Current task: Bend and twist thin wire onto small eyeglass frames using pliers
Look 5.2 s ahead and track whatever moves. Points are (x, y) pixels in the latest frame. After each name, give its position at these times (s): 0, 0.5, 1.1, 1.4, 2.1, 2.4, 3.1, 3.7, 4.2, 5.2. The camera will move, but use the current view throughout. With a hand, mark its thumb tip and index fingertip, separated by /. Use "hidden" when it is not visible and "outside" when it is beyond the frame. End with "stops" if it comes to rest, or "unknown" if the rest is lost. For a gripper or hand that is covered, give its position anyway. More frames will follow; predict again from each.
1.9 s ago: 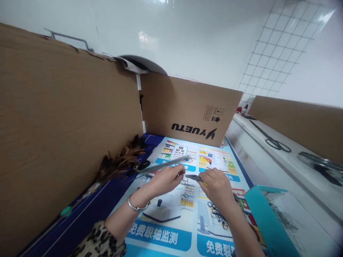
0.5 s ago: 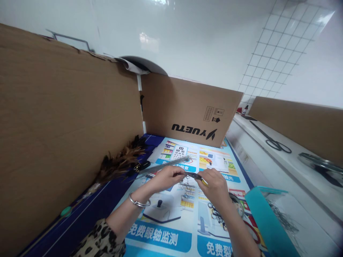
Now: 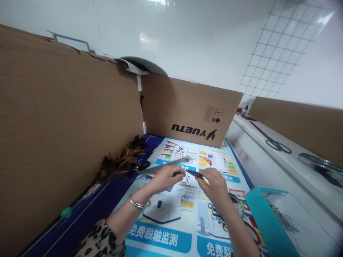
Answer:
right hand: (199, 177)/(199, 174) (199, 179)/(200, 177) (198, 179)/(198, 177) (198, 178)/(197, 176) (197, 180)/(199, 181) (197, 180)/(199, 182) (197, 180)/(198, 181) (193, 180)/(194, 183) stops

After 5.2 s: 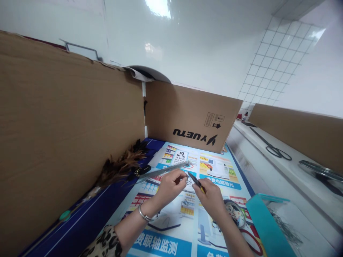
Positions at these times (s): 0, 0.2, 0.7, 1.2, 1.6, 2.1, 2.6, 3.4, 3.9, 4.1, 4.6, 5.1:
yellow-handled pliers: (197, 181) (196, 181) (197, 181) (197, 182) (196, 184) (198, 184) (197, 186) (195, 186) (195, 192) (196, 195) (194, 203) (177, 206)
small wire eyeglass frame: (188, 179) (187, 179) (188, 180) (188, 180) (186, 180) (186, 187) (185, 188) (183, 190) (183, 195) (183, 197) (181, 204) (161, 203)
left hand: (184, 178)/(185, 182) (184, 177)/(185, 180) (184, 178)/(185, 181) (184, 178)/(185, 181) (185, 177)/(185, 181) (184, 182)/(185, 185) (187, 183)/(185, 186) (186, 184)/(185, 186) (184, 190)/(184, 191) (184, 192)/(184, 193) (183, 199)/(184, 200) (164, 199)/(165, 202)
right hand: (196, 185)/(196, 187) (197, 185)/(197, 185) (200, 185)/(201, 185) (199, 186)/(199, 186) (196, 188)/(199, 195) (199, 187)/(198, 183) (199, 188)/(197, 185) (198, 188)/(198, 190) (198, 195)/(197, 196) (198, 197)/(198, 198) (193, 207)/(192, 208) (178, 209)/(178, 209)

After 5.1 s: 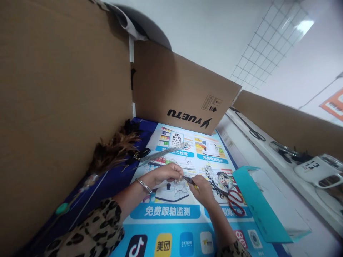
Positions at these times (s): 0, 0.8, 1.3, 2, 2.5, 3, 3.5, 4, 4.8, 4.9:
yellow-handled pliers: (190, 181) (199, 180) (198, 185) stops
small wire eyeglass frame: (179, 181) (185, 180) (188, 182) (190, 183) (192, 182) (192, 182) (193, 183) (193, 184) (192, 180) (192, 180)
left hand: (182, 178)/(182, 180) (187, 177)/(187, 179) (189, 182)/(189, 184) (190, 179)/(189, 182) (191, 186)/(190, 183) (189, 182)/(193, 181) (191, 183)/(191, 183) (191, 184)/(190, 185) (191, 180)/(190, 182) (190, 180)/(189, 181)
right hand: (192, 184)/(191, 184) (200, 183)/(200, 183) (198, 187)/(198, 185) (199, 188)/(199, 189) stops

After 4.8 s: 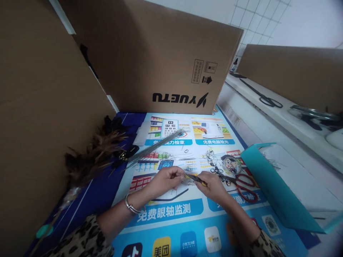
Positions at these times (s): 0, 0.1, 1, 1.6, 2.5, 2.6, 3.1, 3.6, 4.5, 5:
yellow-handled pliers: (196, 178) (196, 179) (196, 180) (195, 180) (194, 180) (194, 180) (194, 181) (195, 180) (197, 185) (198, 185)
small wire eyeglass frame: (186, 177) (186, 177) (186, 178) (185, 178) (185, 178) (185, 177) (185, 178) (186, 177) (188, 189) (189, 190)
left hand: (184, 178)/(183, 179) (183, 177)/(183, 178) (183, 179)/(183, 180) (182, 180)/(183, 180) (182, 181)/(181, 182) (182, 181)/(182, 182) (183, 181)/(182, 182) (185, 179)/(183, 179) (188, 188)/(185, 190) (190, 189)/(190, 189)
right hand: (197, 182)/(197, 184) (197, 182)/(198, 184) (197, 182)/(199, 183) (196, 183)/(198, 184) (194, 184)/(196, 186) (193, 184)/(196, 187) (195, 184)/(196, 185) (194, 183)/(197, 186) (198, 189)/(197, 188) (200, 189)/(199, 188)

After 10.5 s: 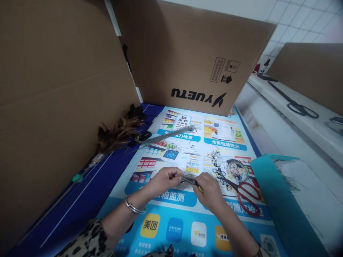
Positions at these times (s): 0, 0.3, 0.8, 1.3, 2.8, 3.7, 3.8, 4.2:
yellow-handled pliers: (194, 182) (195, 181) (194, 182) (194, 182) (195, 177) (194, 179) (194, 179) (195, 175)
small wire eyeglass frame: (184, 179) (185, 178) (184, 179) (185, 179) (173, 167) (173, 170) (173, 170) (176, 173)
left hand: (182, 178)/(182, 181) (182, 178)/(182, 180) (181, 179)/(181, 181) (182, 179)/(181, 182) (170, 162)/(172, 164) (170, 165)/(172, 167) (170, 165)/(172, 167) (172, 166)/(176, 169)
right hand: (195, 185)/(195, 184) (198, 184)/(197, 182) (197, 184)/(197, 184) (197, 185)/(197, 184) (198, 180)/(201, 178) (197, 181)/(199, 180) (198, 181)/(200, 181) (197, 179)/(199, 175)

